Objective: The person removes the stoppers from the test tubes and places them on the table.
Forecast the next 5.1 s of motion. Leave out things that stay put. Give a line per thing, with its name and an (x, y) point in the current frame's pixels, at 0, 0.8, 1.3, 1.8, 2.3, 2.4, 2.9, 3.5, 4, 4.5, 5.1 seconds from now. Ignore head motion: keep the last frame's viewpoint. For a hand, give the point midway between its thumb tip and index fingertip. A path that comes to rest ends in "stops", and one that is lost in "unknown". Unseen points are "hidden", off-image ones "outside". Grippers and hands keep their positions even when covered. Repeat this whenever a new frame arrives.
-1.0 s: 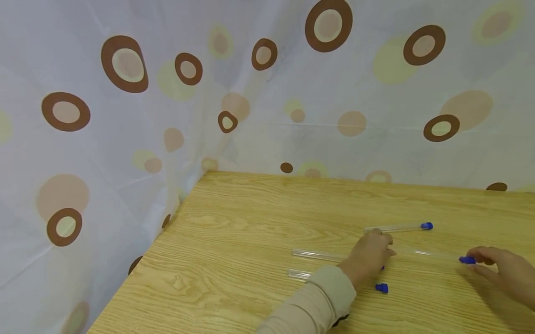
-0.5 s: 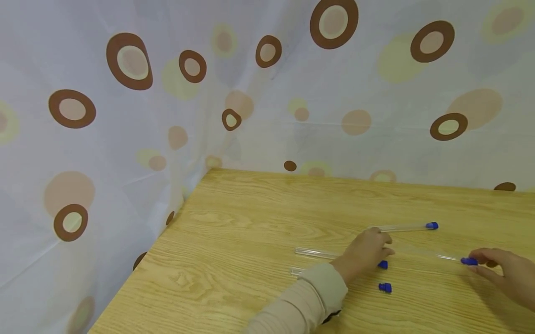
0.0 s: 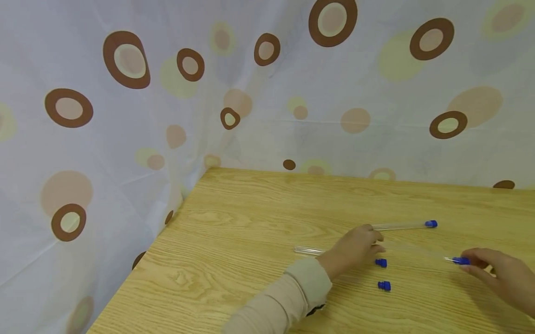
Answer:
clear glass test tube: (415, 250) (403, 254) (395, 255) (389, 254) (376, 250) (373, 249) (361, 250) (353, 249) (353, 248) (349, 249) (346, 247)
blue stopper: (461, 261) (448, 262) (440, 263) (434, 260) (421, 256) (418, 255) (407, 256) (398, 254) (398, 256) (393, 256) (391, 254)
left hand: (385, 243) (373, 246) (367, 248) (360, 247) (350, 243) (347, 243) (338, 244) (329, 242) (330, 241) (325, 242) (323, 241)
right hand: (457, 257) (445, 259) (437, 260) (431, 258) (419, 253) (416, 252) (405, 253) (395, 252) (399, 256) (396, 258) (388, 251)

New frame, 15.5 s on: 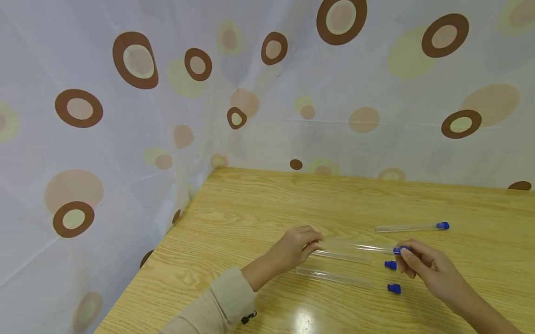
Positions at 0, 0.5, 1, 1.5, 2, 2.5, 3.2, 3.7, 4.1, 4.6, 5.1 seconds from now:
clear glass test tube: (354, 246) (353, 246) (353, 246) (355, 245) (351, 245) (350, 245) (350, 244) (348, 242) (344, 239) (340, 235) (339, 231)
blue stopper: (400, 250) (400, 250) (401, 249) (402, 248) (399, 249) (398, 253) (399, 253) (396, 251) (392, 247) (389, 243) (391, 239)
left hand: (328, 241) (327, 242) (328, 243) (328, 243) (326, 241) (325, 240) (327, 239) (327, 235) (326, 233) (324, 229) (320, 227)
right hand: (398, 251) (398, 251) (399, 244) (400, 244) (399, 246) (397, 251) (399, 253) (396, 250) (393, 247) (390, 244) (392, 241)

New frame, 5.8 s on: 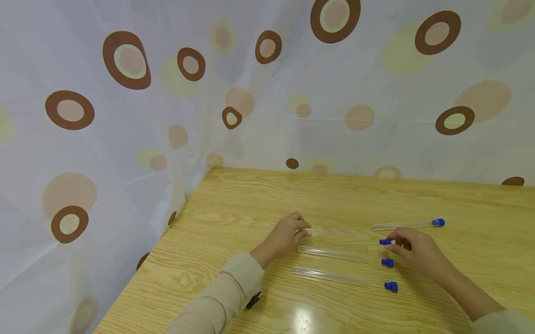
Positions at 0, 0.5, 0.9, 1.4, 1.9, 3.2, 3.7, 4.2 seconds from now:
left hand: (315, 228) (317, 229) (319, 230) (319, 231) (320, 234) (319, 234) (319, 234) (326, 228)

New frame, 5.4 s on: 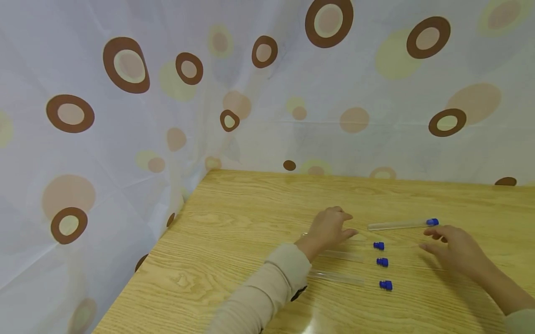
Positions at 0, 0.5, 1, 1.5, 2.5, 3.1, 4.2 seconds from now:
left hand: (357, 222) (366, 226) (373, 226) (374, 230) (379, 235) (375, 232) (372, 226)
right hand: (420, 237) (427, 235) (430, 226) (435, 223) unknown

